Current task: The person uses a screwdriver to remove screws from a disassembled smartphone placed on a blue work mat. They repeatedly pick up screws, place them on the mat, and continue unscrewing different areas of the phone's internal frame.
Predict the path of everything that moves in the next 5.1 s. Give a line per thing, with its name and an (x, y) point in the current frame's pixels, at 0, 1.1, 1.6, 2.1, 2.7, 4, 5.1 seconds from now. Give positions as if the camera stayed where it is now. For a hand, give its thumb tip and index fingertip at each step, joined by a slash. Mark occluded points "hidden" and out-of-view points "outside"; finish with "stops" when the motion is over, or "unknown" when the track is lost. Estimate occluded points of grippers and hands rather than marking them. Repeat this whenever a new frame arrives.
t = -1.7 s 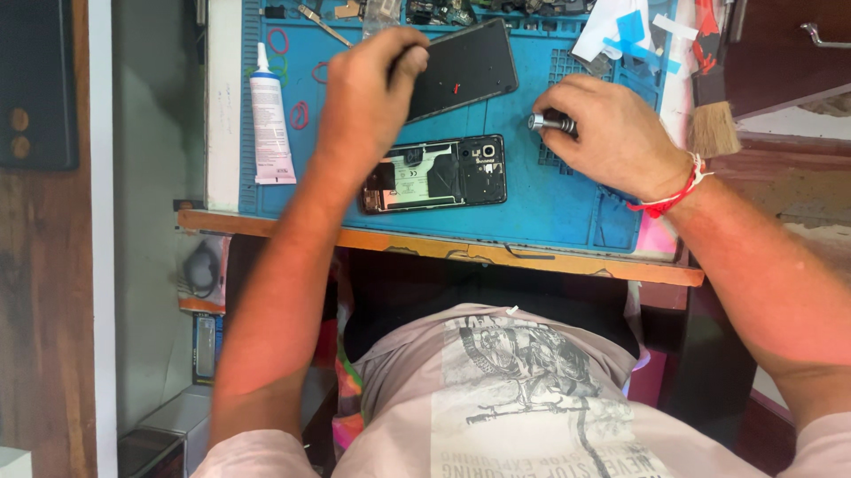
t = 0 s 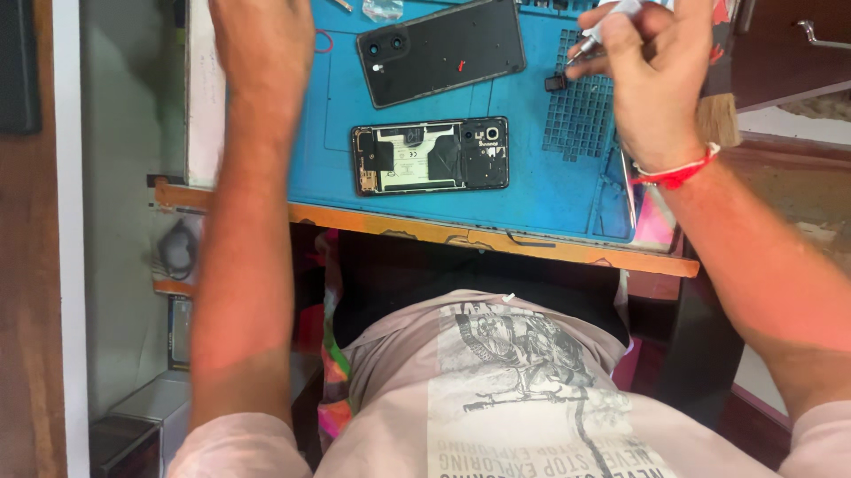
silver precision screwdriver: (598, 35) (515, 116) (501, 121) (505, 122) (473, 190) (610, 80) (568, 64)
left hand: outside (368, 89)/(366, 78) (369, 86)/(366, 77) (369, 87)/(367, 77) (366, 89)/(364, 78) (364, 148)/(342, 148) (404, 138)/(372, 117)
right hand: (609, 20)/outside (497, 150)/(537, 72) (485, 155)/(523, 82) (488, 154)/(526, 84) (491, 195)/(470, 187) (609, 78)/(604, 37) (553, 78)/(573, 39)

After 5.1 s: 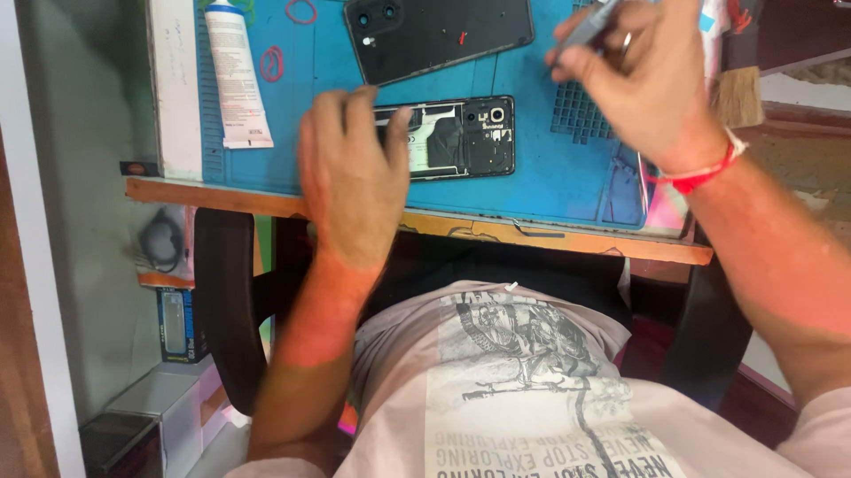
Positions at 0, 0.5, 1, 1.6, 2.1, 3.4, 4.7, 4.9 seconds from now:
silver precision screwdriver: (589, 29) (558, 17) (530, 5) (553, 76) (551, 75) (527, 126) (524, 126) (583, 74)
left hand: (407, 114)/(371, 91) (427, 104)/(406, 86) (438, 112)/(425, 99) (439, 161)/(442, 127) (461, 193)/(451, 144) (460, 191)/(449, 145) (453, 178)/(465, 110) (447, 176)/(467, 102)

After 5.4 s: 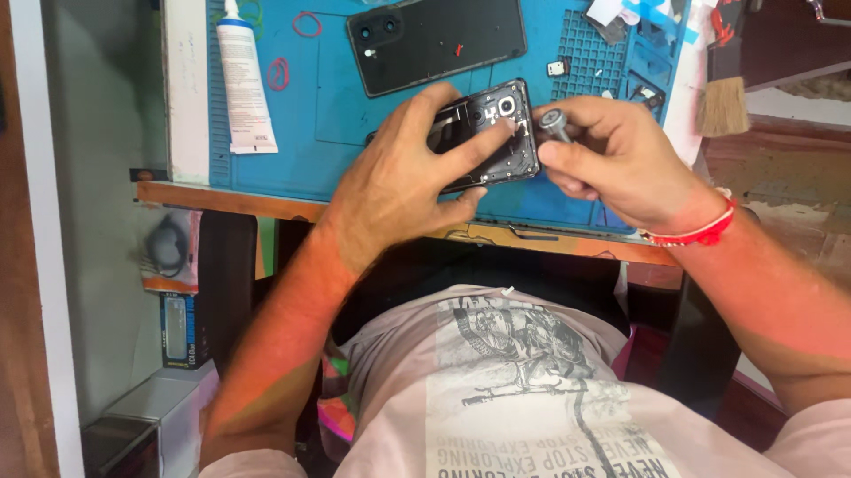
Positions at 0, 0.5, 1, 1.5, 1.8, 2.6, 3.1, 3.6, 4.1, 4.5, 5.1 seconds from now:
silver precision screwdriver: (556, 127) (557, 137) (557, 153) (555, 177) (550, 174) (592, 160) (606, 148) (615, 145) (610, 142) (614, 134) (637, 110)
opened smartphone with exposed internals: (456, 142) (459, 142) (465, 146) (479, 143) (479, 146) (537, 133) (548, 126) (549, 124) (545, 122) (535, 116) (524, 102)
left hand: (469, 192)/(507, 126) (475, 195)/(522, 128) (475, 202)/(514, 145) (480, 207)/(505, 129) (480, 204)/(506, 126) (543, 211)/(540, 110) (562, 210)/(550, 105) (563, 204)/(570, 104) (559, 196)/(568, 105) (552, 185)/(574, 105) (547, 164)/(539, 48)
right hand: (547, 152)/(525, 129) (548, 163)/(524, 134) (544, 186)/(521, 140) (538, 212)/(522, 133) (521, 207)/(527, 135) (557, 192)/(572, 112) (576, 182)/(589, 102) (583, 180)/(594, 96) (580, 174)/(596, 97) (586, 165)/(581, 103) (595, 111)/(597, 95)

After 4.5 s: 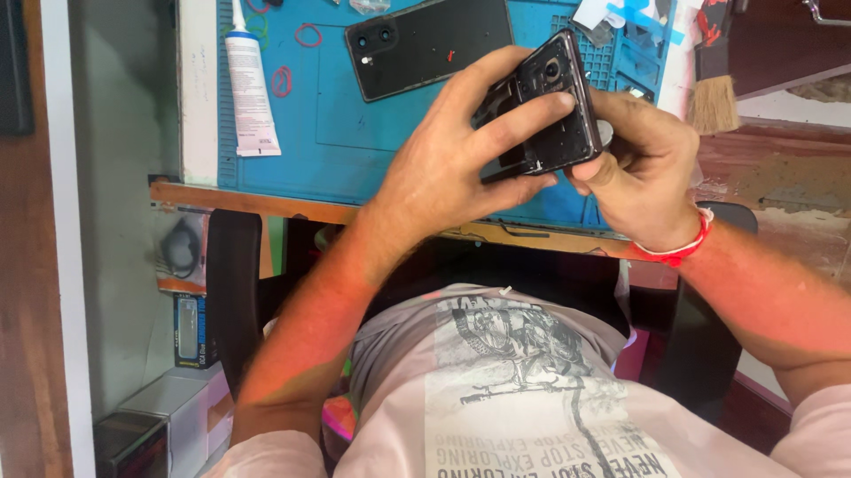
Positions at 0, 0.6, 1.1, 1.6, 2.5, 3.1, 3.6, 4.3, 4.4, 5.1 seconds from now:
silver precision screwdriver: (604, 133) (627, 109) (650, 88) (595, 111) (531, 104) (524, 13) (510, 11) (543, 54) stops
opened smartphone with exposed internals: (525, 117) (515, 103) (529, 151) (471, 70) (423, 146) stops
left hand: (544, 184)/(558, 104) (540, 164)/(523, 50) (512, 89)/(521, 84) (409, 68)/(412, 48) (396, 145)/(341, 134) (447, 159)/(406, 117) (506, 199)/(492, 148) (504, 193)/(493, 148) (504, 194)/(495, 150) (510, 205)/(498, 158)
right hand: (576, 163)/(572, 103) (585, 110)/(587, 96) (611, 85)/(596, 85) (589, 80)/(563, 83) (502, 126)/(522, 109) outside outside (535, 80)/outside (538, 80)/outside (538, 82)/(610, 4)

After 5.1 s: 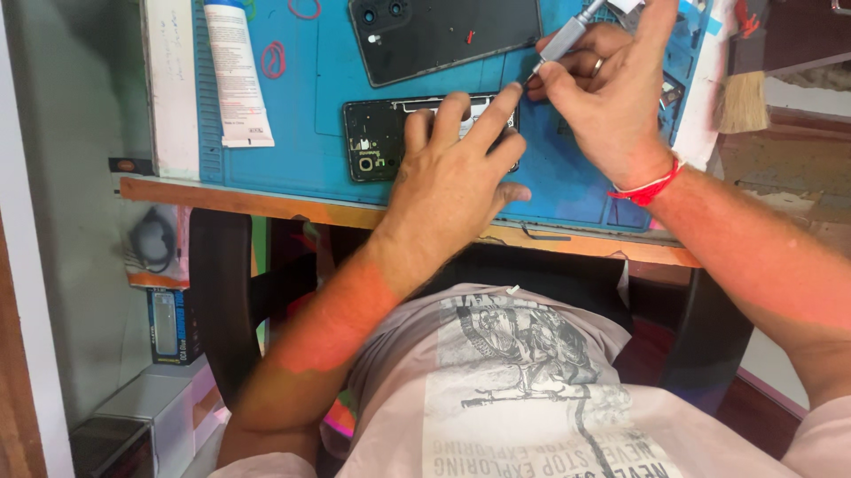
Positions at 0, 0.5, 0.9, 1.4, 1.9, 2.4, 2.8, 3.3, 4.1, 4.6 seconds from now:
silver precision screwdriver: (562, 41) (573, 41) (570, 44) (560, 50) (542, 73) (548, 66) (545, 67) (543, 48) (493, 12) (482, 18)
left hand: (523, 199)/(514, 148) (513, 197)/(510, 146) (511, 197)/(507, 140) (515, 199)/(512, 140) (521, 201)/(515, 140) (522, 200)/(516, 137) (520, 200)/(514, 136) (519, 193)/(508, 132) (511, 176)/(508, 136) (511, 176)/(509, 138)
right hand: (555, 67)/outside (565, 69)/outside (559, 76)/outside (542, 84)/(601, 11) (533, 88)/(570, 43) (539, 79)/(579, 36) (541, 76)/(572, 41) (534, 79)/(569, 21) (500, 1)/outside (487, 0)/outside

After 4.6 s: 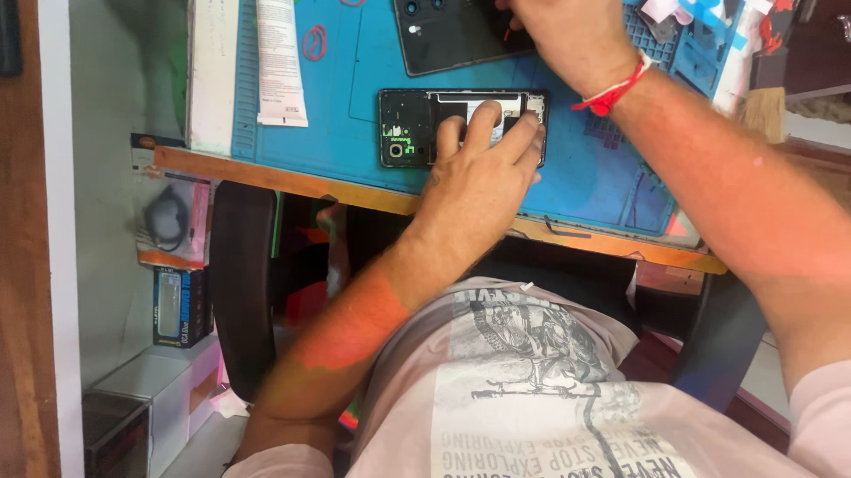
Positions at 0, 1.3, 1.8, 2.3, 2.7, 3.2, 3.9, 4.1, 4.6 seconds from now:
silver precision screwdriver: (511, 24) (655, 24) (697, 34) (641, 44) (608, 74) (588, 85) (567, 133) (577, 134) (579, 129)
left hand: (533, 179)/(534, 142) (530, 184)/(540, 151) (520, 174)/(539, 157) (521, 176)/(540, 156) (525, 190)/(532, 160) stops
right hand: (517, 7)/(513, 3) (634, 36)/(647, 11) (669, 46)/(693, 20) (627, 64)/(714, 14) (597, 100)/(679, 22) (569, 113)/(637, 39) (568, 142)/(584, 118) (572, 142)/(595, 122) (562, 140)/(597, 111)

